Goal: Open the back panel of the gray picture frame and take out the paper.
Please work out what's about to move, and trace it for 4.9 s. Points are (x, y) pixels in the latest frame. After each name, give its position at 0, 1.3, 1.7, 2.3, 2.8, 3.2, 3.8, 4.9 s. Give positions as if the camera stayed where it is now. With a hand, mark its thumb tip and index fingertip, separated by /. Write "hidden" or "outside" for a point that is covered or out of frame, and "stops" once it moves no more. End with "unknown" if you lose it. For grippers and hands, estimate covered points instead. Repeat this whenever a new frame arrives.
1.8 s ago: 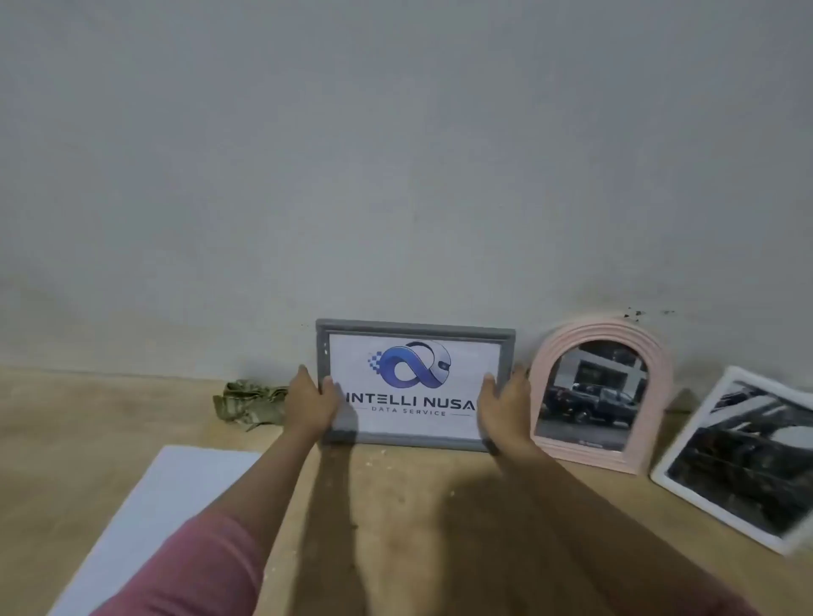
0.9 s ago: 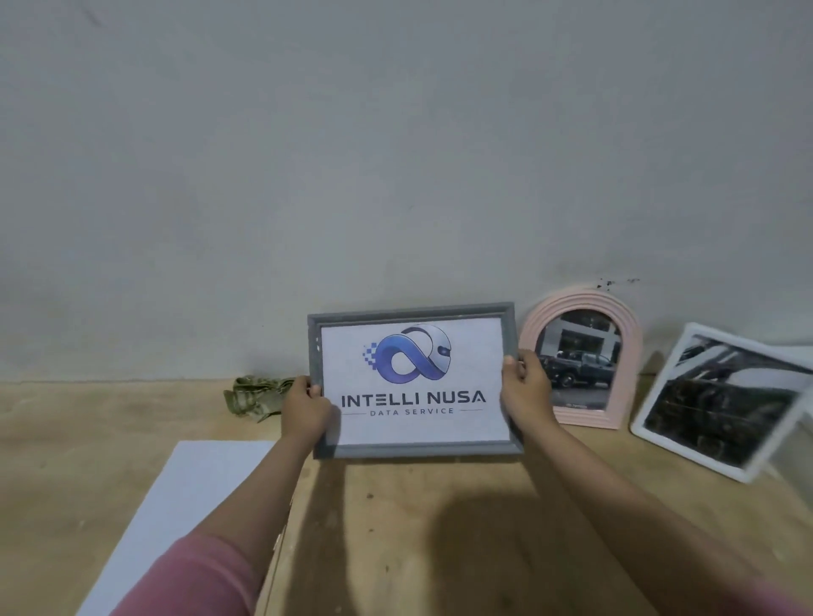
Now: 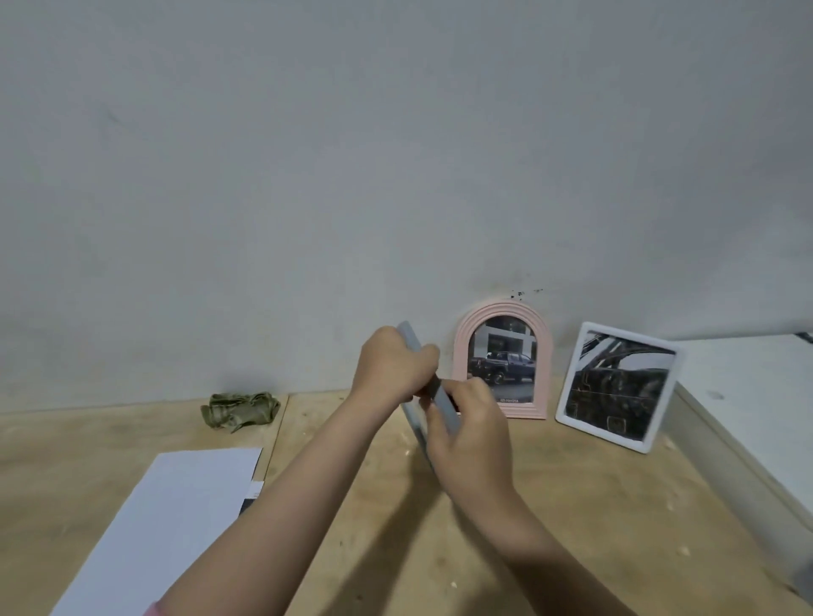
gray picture frame: (428, 394) (489, 512) (485, 526) stops
brown cardboard back panel: hidden (480, 510) (478, 526) (479, 529) (477, 527) (475, 528) (479, 531) (485, 527)
left hand: (430, 350)/(419, 367) (388, 552)/(397, 542) (385, 563)/(384, 547) (436, 607)/(369, 548) (436, 603)/(371, 546) (434, 605)/(372, 547) (438, 609)/(377, 547) (435, 615)/(386, 574)
right hand: (430, 402)/(429, 391) (564, 478)/(555, 476) (564, 505)/(551, 504) (408, 511)/(396, 482) (386, 525)/(385, 486) (388, 527)/(390, 506) (383, 551)/(389, 519) (387, 536)/(381, 494)

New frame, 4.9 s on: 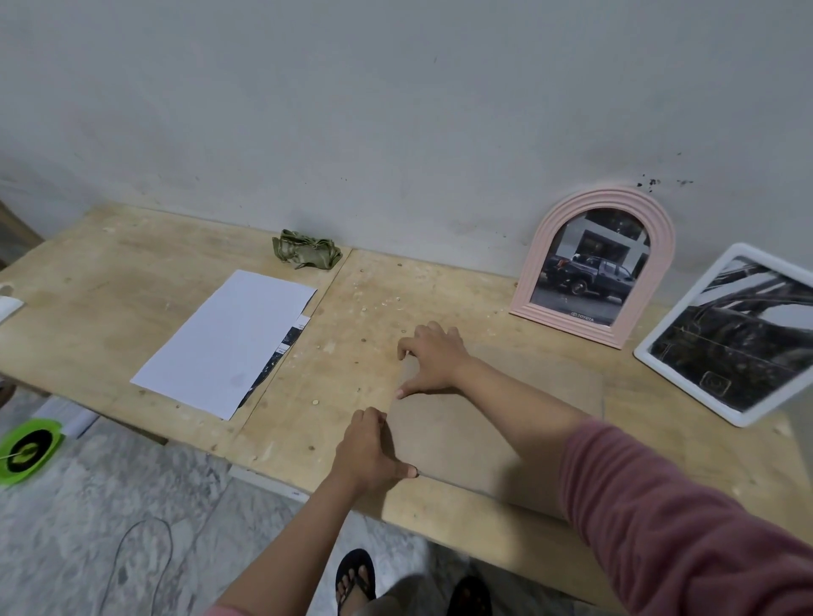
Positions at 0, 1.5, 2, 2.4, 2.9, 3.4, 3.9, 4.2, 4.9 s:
brown cardboard back panel: (495, 423) (497, 408) (480, 409) (458, 401) (609, 453) (661, 486) (681, 496) (702, 504) (702, 504)
paper with blue logo on white: hidden (430, 438) (430, 438) (430, 438) (430, 438) (430, 438) (430, 438) (430, 438) (428, 407)
left hand: (418, 472)/(387, 424) (412, 458)/(394, 434) (400, 442)/(381, 424) (378, 436)/(357, 417) (494, 459)/(491, 444) (576, 510)/(576, 503) (591, 499)/(577, 478) (491, 448)/(475, 418) (387, 405)/(374, 345)
right hand: (395, 394)/(404, 359) (591, 452)/(591, 443) (582, 455)/(572, 437) (557, 447)/(553, 427) (751, 517)/(772, 492) (788, 565)/(807, 539) (737, 541)/(744, 509) (607, 461)/(615, 426) (484, 416)/(526, 377)

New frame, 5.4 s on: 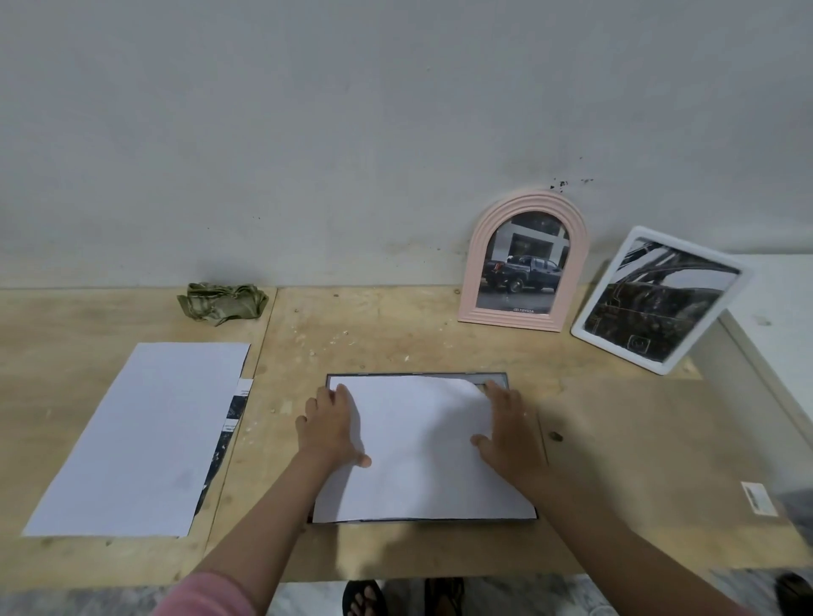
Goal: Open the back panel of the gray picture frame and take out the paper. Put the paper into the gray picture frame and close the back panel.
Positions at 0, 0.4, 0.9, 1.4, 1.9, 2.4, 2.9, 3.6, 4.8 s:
paper with blue logo on white: (420, 446) (421, 452) (438, 418) (261, 392) (2, 456) (11, 448) (20, 422) stops
left hand: (373, 457)/(339, 391) (374, 455)/(332, 373) (349, 406)/(333, 412) (163, 450)/(136, 474) outside outside outside (107, 502)/(61, 524) (94, 512)/(84, 517)
right hand: (473, 434)/(488, 383) (497, 420)/(491, 425) (506, 392)/(508, 391) (341, 343)/(343, 346) (58, 353)/(61, 353) (70, 357)/(67, 357) (115, 345)/(124, 339) (189, 372)/(208, 348) (197, 372)/(203, 351)

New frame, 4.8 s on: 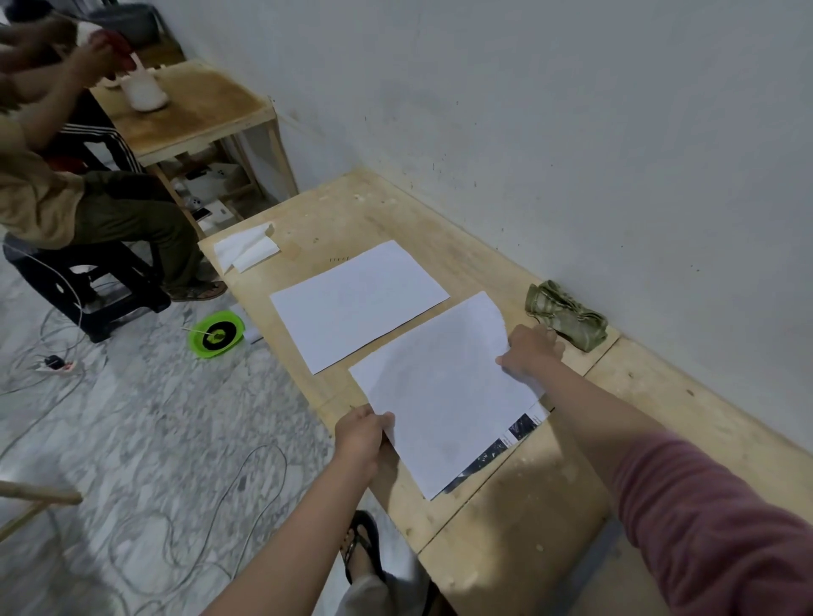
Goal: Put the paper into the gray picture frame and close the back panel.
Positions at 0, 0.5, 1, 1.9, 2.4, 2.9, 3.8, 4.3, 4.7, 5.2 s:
paper with dark logo print and white back: (445, 391) (457, 373) (601, 498) outside outside outside (639, 604) (568, 521) stops
left hand: (392, 422)/(387, 421) (379, 404)/(369, 415) (483, 451)/(493, 445) (607, 570)/(615, 564) outside/(647, 552) outside/(658, 561) outside outside outside outside
right hand: (502, 360)/(516, 345) (538, 322)/(534, 326) (784, 603)/(763, 615) outside outside outside outside outside outside outside

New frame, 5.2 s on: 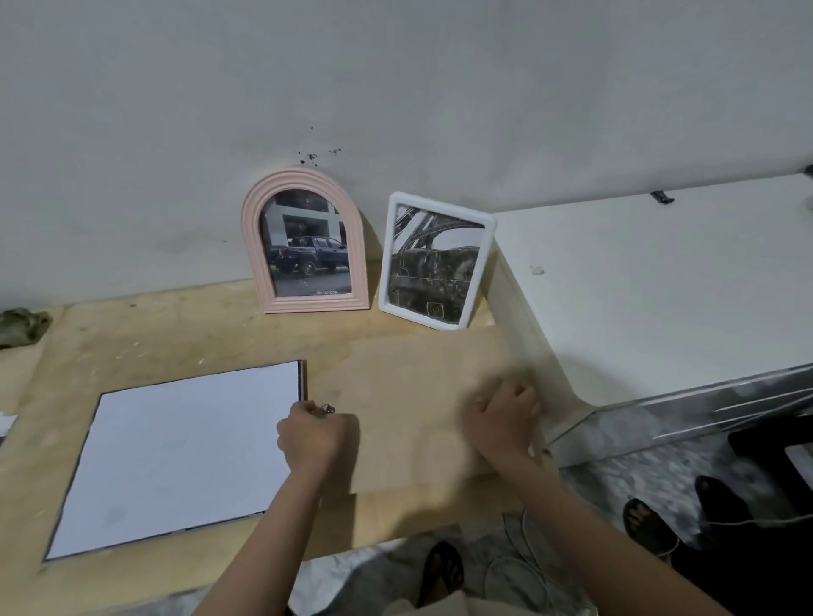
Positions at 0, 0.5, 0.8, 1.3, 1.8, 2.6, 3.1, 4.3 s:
brown cardboard back panel: (414, 409) (265, 430) (189, 453) (175, 454) (173, 454) (175, 455) (171, 455) (191, 451)
left hand: (329, 420)/(317, 409) (168, 446)/(173, 437) (107, 472)/(101, 462) (100, 480)/(86, 466) (100, 503)/(81, 485) (110, 502)/(77, 492) (143, 513)/(106, 446) (212, 446)/(201, 407)
right hand: (483, 402)/(502, 391) (333, 423)/(364, 391) (255, 456)/(287, 424) (248, 457)/(284, 424) (286, 472)/(304, 450) (286, 493)/(304, 459) (280, 476)/(292, 409) (262, 424)/(301, 399)

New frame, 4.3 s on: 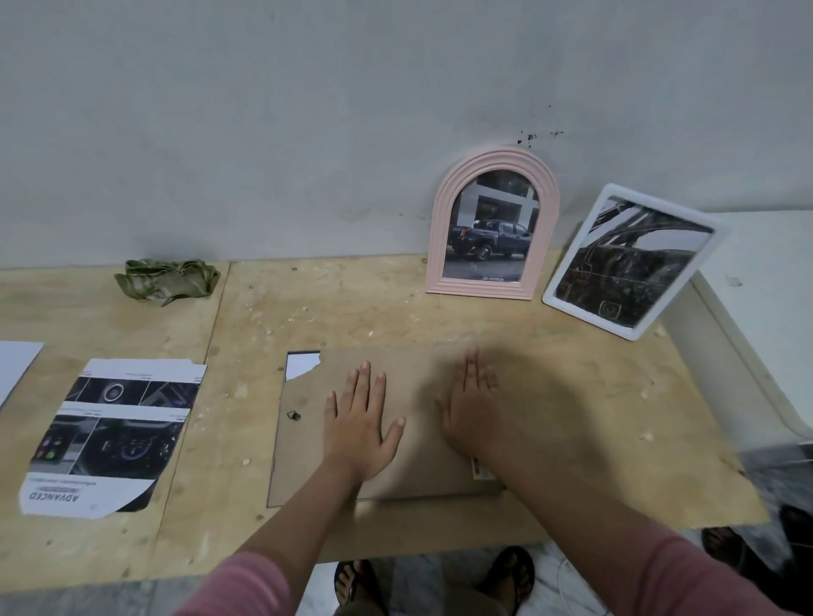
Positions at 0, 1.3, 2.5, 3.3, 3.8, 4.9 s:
gray picture frame: (381, 423) (381, 423) (381, 423) (386, 419) (382, 414) (500, 381)
brown cardboard back panel: (382, 420) (388, 422) (395, 415) (386, 420) (381, 416) (501, 413)
left hand: (400, 418)/(378, 377) (365, 411)/(335, 370) (336, 446)/(285, 421) (317, 434)/(291, 439) (281, 414)/(285, 421) (386, 329)/(401, 348)
right hand: (441, 403)/(467, 382) (398, 394)/(381, 353) (375, 438)/(365, 393) (462, 439)/(474, 423) (460, 451)/(470, 426) (493, 330)/(498, 335)

